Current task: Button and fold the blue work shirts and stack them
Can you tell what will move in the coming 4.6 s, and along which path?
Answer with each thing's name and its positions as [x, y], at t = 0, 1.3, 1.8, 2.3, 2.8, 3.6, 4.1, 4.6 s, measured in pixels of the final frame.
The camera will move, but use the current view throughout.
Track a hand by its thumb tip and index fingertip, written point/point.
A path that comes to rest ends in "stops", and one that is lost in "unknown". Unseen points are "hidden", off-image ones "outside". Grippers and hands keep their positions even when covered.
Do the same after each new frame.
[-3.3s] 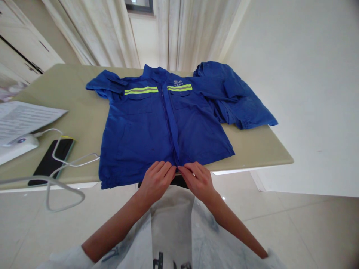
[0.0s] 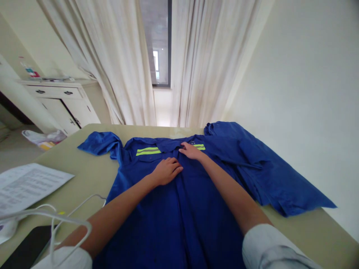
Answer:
blue work shirt with yellow reflective stripes: [174, 187] [165, 195] [167, 208] [166, 220] [171, 205] [170, 207] [170, 210] [167, 212]
left hand: [182, 168]/[182, 169] outside/[197, 240] outside outside outside outside outside outside
right hand: [180, 149]/[180, 144] [166, 156]/[166, 148] outside outside outside outside outside outside

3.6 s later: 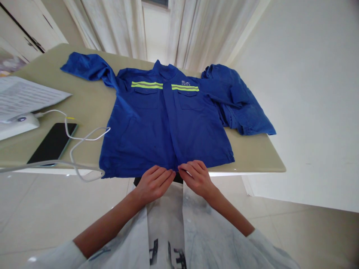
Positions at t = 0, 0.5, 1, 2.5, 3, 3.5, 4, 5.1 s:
left hand: [170, 178]/[177, 175] [169, 180]/[175, 176] [175, 176]/[180, 176] [171, 171]/[174, 169] [171, 174]/[175, 172] [173, 173]/[175, 171] [174, 172]/[176, 171] [174, 170]/[177, 169]
right hand: [182, 173]/[176, 173] [175, 175]/[174, 173] [175, 165]/[179, 164] [180, 167]/[181, 165] [182, 173]/[179, 173] stops

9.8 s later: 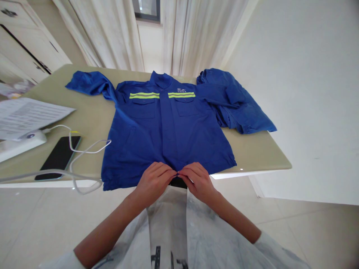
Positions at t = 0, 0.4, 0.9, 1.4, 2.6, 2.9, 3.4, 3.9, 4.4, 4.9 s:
left hand: [174, 176]/[176, 175] [172, 180]/[177, 179] [171, 182]/[177, 181] [171, 179]/[176, 179] [174, 199]/[175, 197] [171, 177]/[177, 182] [169, 176]/[180, 188] [177, 181]/[186, 189] [178, 180]/[187, 190] [180, 181]/[183, 186]
right hand: [180, 174]/[179, 175] [181, 180]/[178, 181] [181, 179]/[178, 181] [180, 178]/[177, 180] [173, 182]/[170, 174] [173, 180]/[175, 173] [174, 179]/[176, 171] [176, 179]/[176, 173] [176, 176]/[177, 168] [177, 180]/[176, 175]

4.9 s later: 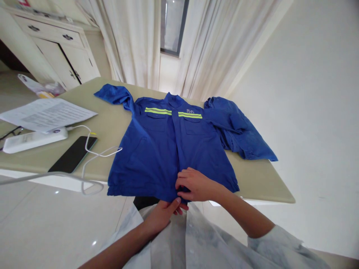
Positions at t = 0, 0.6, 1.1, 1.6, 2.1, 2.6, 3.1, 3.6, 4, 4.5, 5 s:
left hand: [181, 197]/[182, 204] [180, 194]/[180, 195] [181, 194]/[181, 200] [186, 202]/[187, 219] [155, 181]/[162, 188] [134, 101]/[122, 101] unknown
right hand: [179, 195]/[178, 190] [180, 192]/[179, 189] [180, 197]/[183, 194] [182, 140]/[183, 141] [178, 118]/[179, 119] [177, 126]/[176, 120] [181, 122]/[181, 118] [184, 120]/[184, 118] [205, 117]/[203, 118] [212, 114]/[221, 113] unknown

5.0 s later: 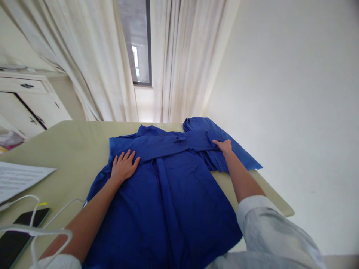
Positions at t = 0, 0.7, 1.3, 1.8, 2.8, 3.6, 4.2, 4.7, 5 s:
blue work shirt with yellow reflective stripes: [160, 183] [156, 188] [159, 185] [158, 182] [155, 182] [156, 192] [154, 165] [148, 155] [148, 155]
left hand: [139, 158]/[135, 152] [116, 151]/[123, 148] [121, 140]/[117, 137] unknown

